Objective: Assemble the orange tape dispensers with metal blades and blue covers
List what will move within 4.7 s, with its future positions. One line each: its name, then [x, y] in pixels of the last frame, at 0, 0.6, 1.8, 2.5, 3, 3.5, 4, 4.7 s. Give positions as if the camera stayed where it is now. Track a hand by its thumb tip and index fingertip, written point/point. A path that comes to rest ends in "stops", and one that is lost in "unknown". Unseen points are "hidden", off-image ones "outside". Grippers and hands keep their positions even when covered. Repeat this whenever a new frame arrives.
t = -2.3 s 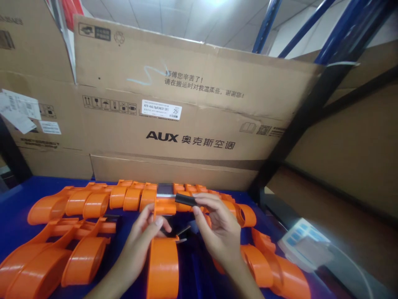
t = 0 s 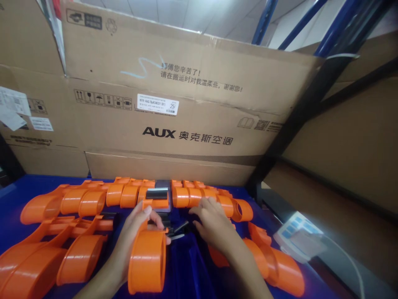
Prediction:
orange tape dispenser body: [148, 248] [148, 247] [156, 251] [159, 258] stops
black plastic insert: [157, 194] [157, 195] [159, 200] [161, 209] stops
small blue side cover: hidden hidden [190, 212] [180, 215] [179, 214] [183, 205] [183, 213] [174, 215]
left hand: [153, 204]/[156, 218] [153, 205]/[156, 220] [161, 211]/[156, 200] [169, 215]/[167, 208] [172, 217]/[167, 209] [167, 214]/[164, 208] stops
right hand: [197, 218]/[190, 214] [204, 219]/[200, 218] [186, 209]/[179, 204] [176, 210]/[175, 212] [174, 217]/[173, 204] [184, 206]/[185, 196] [181, 211]/[183, 213] [176, 220]/[177, 227]

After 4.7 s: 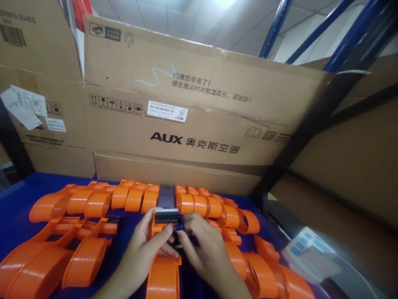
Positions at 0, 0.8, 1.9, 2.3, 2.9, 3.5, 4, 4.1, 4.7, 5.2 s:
orange tape dispenser body: [164, 267] [165, 267] [171, 282] [159, 262] [157, 255] [167, 272] [166, 266] [167, 265] [177, 232] [169, 226]
black plastic insert: [166, 217] [167, 218] [172, 227] hidden hidden hidden hidden hidden hidden hidden
small blue side cover: [180, 223] [178, 227] [174, 239] [150, 211] [142, 207] [160, 223] [156, 216] [156, 217] [160, 234] [163, 240]
large blue cover: hidden hidden hidden hidden hidden [194, 240] [184, 228] [185, 226] [202, 225] [194, 228]
left hand: [173, 222]/[170, 216] [174, 222]/[169, 214] [183, 244]/[183, 214] [157, 211]/[172, 213] [144, 207]/[167, 220] [164, 221]/[180, 242] [158, 216]/[179, 243] [159, 215]/[178, 238] [162, 230]/[153, 204] [167, 238]/[157, 204]
right hand: [182, 228]/[183, 236] [181, 228]/[183, 239] [182, 236]/[185, 224] [193, 219]/[192, 221] [200, 253]/[188, 249] [202, 216]/[203, 215] [190, 228]/[182, 206] [191, 227]/[185, 202] [197, 236]/[193, 212] [190, 238]/[184, 216]

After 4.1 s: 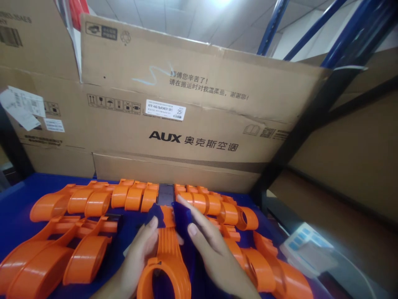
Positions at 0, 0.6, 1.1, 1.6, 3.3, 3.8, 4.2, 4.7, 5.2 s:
orange tape dispenser body: [166, 261] [177, 229] [168, 223] [163, 229] [171, 212] [175, 217] [178, 222] [112, 230] [119, 242]
black plastic insert: hidden hidden hidden hidden hidden hidden [205, 185] [149, 196] [140, 203]
small blue side cover: [155, 214] [159, 231] [162, 237] [161, 251] hidden hidden hidden hidden hidden
large blue cover: [183, 223] [200, 222] [193, 225] [191, 230] [181, 234] [193, 222] [202, 213] [141, 217] [139, 231]
left hand: [158, 213]/[177, 235] [161, 227]/[152, 202] [166, 235]/[156, 202] [162, 247]/[156, 203] [165, 227]/[153, 211] [188, 276]/[173, 206] [173, 247]/[167, 208] [112, 236]/[110, 206] [118, 239]/[120, 211]
right hand: [189, 224]/[183, 200] [196, 232]/[191, 209] [188, 235]/[182, 213] [184, 247]/[188, 204] [179, 238]/[182, 214] unknown

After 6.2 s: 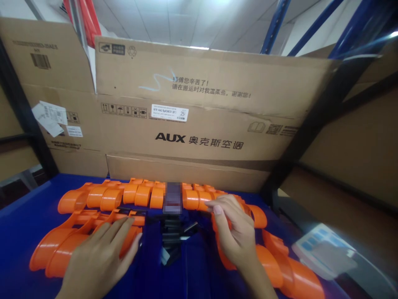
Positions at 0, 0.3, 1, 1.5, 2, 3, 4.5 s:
orange tape dispenser body: [129, 236] [123, 241] stops
orange tape dispenser body: [157, 196] [157, 196] [158, 197] [177, 204] [199, 257] [161, 245] [159, 245]
metal blade: hidden hidden hidden hidden hidden [190, 221] [188, 201]
left hand: [132, 236]/[133, 223] [142, 211]/[146, 209] [153, 205]/[166, 186] [164, 221]/[186, 198] [192, 258]/[191, 203] [160, 206]/[163, 203] [164, 207]/[166, 200]
right hand: [216, 206]/[205, 207] [217, 204]/[208, 208] [212, 204]/[205, 208] [208, 201]/[203, 190] [204, 199]/[197, 196] [203, 219]/[200, 223] [196, 204]/[195, 199]

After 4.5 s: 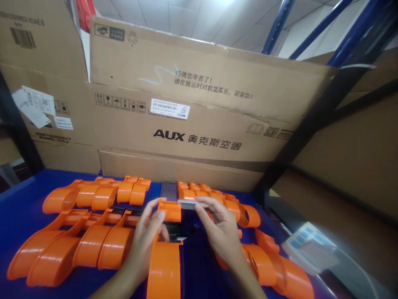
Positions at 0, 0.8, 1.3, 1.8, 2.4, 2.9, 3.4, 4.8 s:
metal blade: [188, 202] [182, 199] [178, 202] [171, 202] [171, 201] [169, 201] [177, 207] [172, 202]
black plastic insert: hidden hidden hidden hidden hidden [188, 218] [200, 202] [172, 208]
left hand: [163, 208]/[164, 200] [161, 206]/[161, 196] [167, 210]/[166, 197] [162, 209]/[162, 196] [162, 209]/[162, 196] [162, 208]/[162, 197] [173, 210]/[169, 201] [173, 216]/[169, 201]
right hand: [196, 205]/[195, 200] [195, 207]/[191, 202] [192, 211]/[190, 214] [187, 214]/[181, 209] [179, 226]/[177, 216] [186, 218]/[184, 216] [209, 207]/[210, 206] [192, 212]/[185, 201]

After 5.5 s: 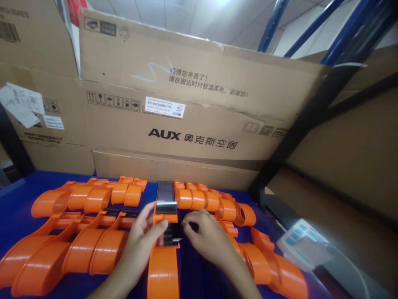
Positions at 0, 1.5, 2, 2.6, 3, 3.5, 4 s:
orange tape dispenser body: [164, 260] [164, 257] [163, 259] [163, 259] [164, 259] [167, 280] [154, 268]
black plastic insert: [166, 209] [165, 208] [167, 210] [166, 210] [166, 209] [172, 225] hidden
small blue side cover: hidden [184, 210] [185, 218] [178, 219] [180, 214] [179, 238] [162, 216]
left hand: [168, 217]/[162, 202] [168, 213]/[164, 201] [168, 215]/[163, 201] [168, 215]/[163, 200] [169, 215]/[165, 198] [183, 244]/[183, 212] [164, 210]/[172, 204]
right hand: [187, 221]/[184, 231] [184, 213]/[187, 211] [184, 220]/[185, 227] [181, 221]/[185, 232] [186, 218]/[188, 224] [185, 223]/[182, 215] [191, 211]/[193, 217]

